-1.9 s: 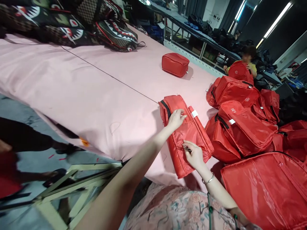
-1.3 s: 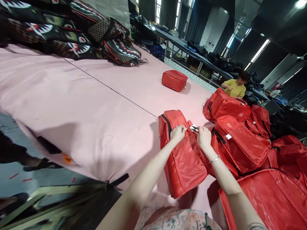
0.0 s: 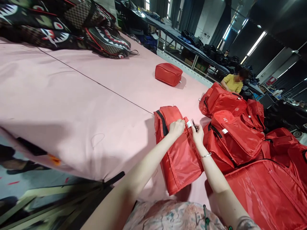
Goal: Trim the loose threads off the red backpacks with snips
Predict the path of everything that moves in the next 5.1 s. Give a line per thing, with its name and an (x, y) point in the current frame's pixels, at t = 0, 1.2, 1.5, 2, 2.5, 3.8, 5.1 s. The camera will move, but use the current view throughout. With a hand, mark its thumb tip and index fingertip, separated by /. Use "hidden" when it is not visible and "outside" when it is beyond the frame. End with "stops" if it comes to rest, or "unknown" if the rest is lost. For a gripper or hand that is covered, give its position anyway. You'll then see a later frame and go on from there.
red inside-out backpack: (177, 150) (179, 144) stops
black thread snips: (195, 126) (210, 153) (209, 149) (201, 149) (208, 150) (202, 153) (210, 154)
left hand: (184, 125)/(184, 125) (194, 147)/(195, 145) (196, 146)/(196, 146) (194, 147)/(195, 147) (200, 141)/(194, 149) (196, 144)/(193, 148) (195, 143)/(194, 149)
right hand: (193, 126)/(194, 125) (208, 152)/(208, 149) (208, 152)/(208, 147) (203, 153)/(202, 148) (208, 153)/(207, 151) (202, 154)/(203, 156) (210, 152)/(210, 154)

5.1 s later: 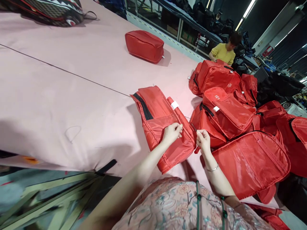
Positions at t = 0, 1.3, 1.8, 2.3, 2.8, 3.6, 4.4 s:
red inside-out backpack: (163, 128) (143, 140) (118, 107) (148, 123) (153, 128) (151, 130) (152, 134)
black thread snips: (198, 134) (183, 135) (189, 129) (182, 115) (181, 125) (190, 128) (186, 125)
left hand: (182, 125)/(181, 130) (129, 139)/(120, 131) (122, 152)/(115, 145) (101, 154)/(102, 140) (158, 107)/(166, 99) (161, 121)/(163, 125) (151, 117)/(155, 129)
right hand: (198, 132)/(198, 134) (179, 138)/(181, 132) (185, 129)/(182, 129) (178, 119)/(173, 117) (175, 125)/(174, 128) (190, 134)/(187, 130) (188, 130)/(188, 128)

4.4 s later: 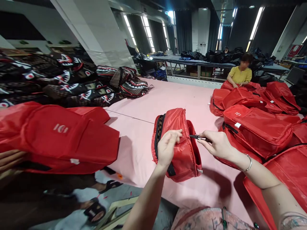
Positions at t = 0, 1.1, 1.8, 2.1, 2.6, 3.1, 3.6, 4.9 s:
red inside-out backpack: (177, 145) (176, 143) (169, 149) (166, 150) (167, 150) (165, 152) stops
black thread snips: (198, 137) (190, 137) (193, 134) (193, 133) (182, 132) (191, 132) (191, 137) (193, 133)
left hand: (175, 134)/(179, 142) (182, 137)/(181, 139) (160, 147)/(160, 145) (170, 132)/(171, 129) (167, 127)/(169, 130) (160, 133)/(161, 133) (174, 138)/(175, 132) (176, 141)/(175, 137)
right hand: (199, 141)/(200, 140) (191, 140)/(190, 137) (192, 137)/(192, 134) (192, 135)/(192, 132) (184, 134)/(182, 133) (190, 134)/(189, 130) (186, 139)/(186, 137) (187, 135)/(186, 131)

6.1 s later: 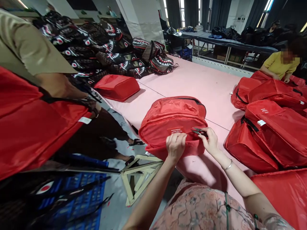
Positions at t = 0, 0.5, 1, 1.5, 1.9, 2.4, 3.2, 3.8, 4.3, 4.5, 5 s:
black thread snips: (199, 132) (197, 132) (189, 137) (196, 134) (192, 133) (189, 131) (189, 131) (190, 131) (191, 130) (190, 131) (188, 130)
left hand: (185, 137)/(186, 135) (186, 135)/(186, 134) (180, 138)/(183, 137) (180, 144)/(180, 150) (178, 137)/(178, 129) (178, 138)/(178, 128) (179, 139)/(178, 129) (179, 136)/(179, 131) (182, 132)/(184, 132) (181, 133)/(183, 134) (180, 133)/(182, 134)
right hand: (200, 135)/(200, 132) (200, 135)/(199, 133) (194, 137)/(191, 136) (199, 136)/(199, 135) (195, 134)/(195, 134) (193, 132)/(192, 132) (193, 132)/(192, 132) (192, 133)/(193, 131) (194, 133)/(194, 131) (193, 133)/(193, 132) (192, 131)/(190, 130)

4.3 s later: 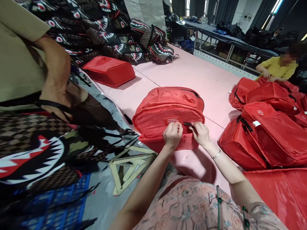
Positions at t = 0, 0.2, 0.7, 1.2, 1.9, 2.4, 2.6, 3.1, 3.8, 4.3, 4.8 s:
red inside-out backpack: (169, 118) (168, 118) (168, 118) (167, 119) (180, 119) (180, 118) (176, 116) (178, 118) (179, 120) (175, 116) (172, 121)
black thread snips: (188, 125) (187, 126) (185, 124) (184, 124) (214, 108) (201, 126) (198, 129) (202, 126) (202, 128) (193, 140) (193, 140)
left hand: (179, 125)/(180, 126) (178, 126)/(179, 128) (176, 127)/(178, 127) (177, 128)/(178, 129) (165, 112)/(168, 108) (169, 112)/(169, 104) (190, 127)/(185, 125) (180, 121)/(179, 124) (173, 134)/(176, 140) (180, 144)/(180, 140) (181, 145)/(182, 146)
right hand: (191, 127)/(191, 125) (190, 128)/(190, 127) (189, 126)/(187, 125) (188, 125)/(186, 125) (211, 107)/(208, 110) (193, 126)/(193, 132) (191, 129)/(190, 135) (200, 128)/(200, 124) (200, 131)/(199, 128) (189, 141)/(187, 139) (186, 141)/(187, 142)

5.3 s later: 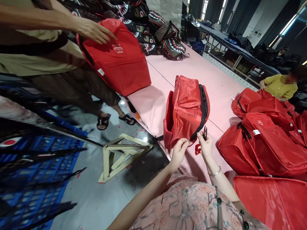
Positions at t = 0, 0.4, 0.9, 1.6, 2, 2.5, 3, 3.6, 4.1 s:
red inside-out backpack: (187, 112) (188, 110) (192, 116) (197, 125) (201, 125) stops
black thread snips: (205, 134) (208, 131) (208, 135) (220, 135) (220, 148) (223, 147) (219, 152) (214, 151) (213, 152)
left hand: (188, 141)/(188, 142) (185, 148)/(183, 142) unknown
right hand: (198, 134)/(198, 135) (201, 131)/(201, 132) (205, 134)/(202, 135) (216, 135)/(212, 133) (215, 147)/(213, 146) (218, 146)/(216, 149) (220, 155)/(217, 151) (217, 154)/(214, 151) (216, 153)/(212, 152)

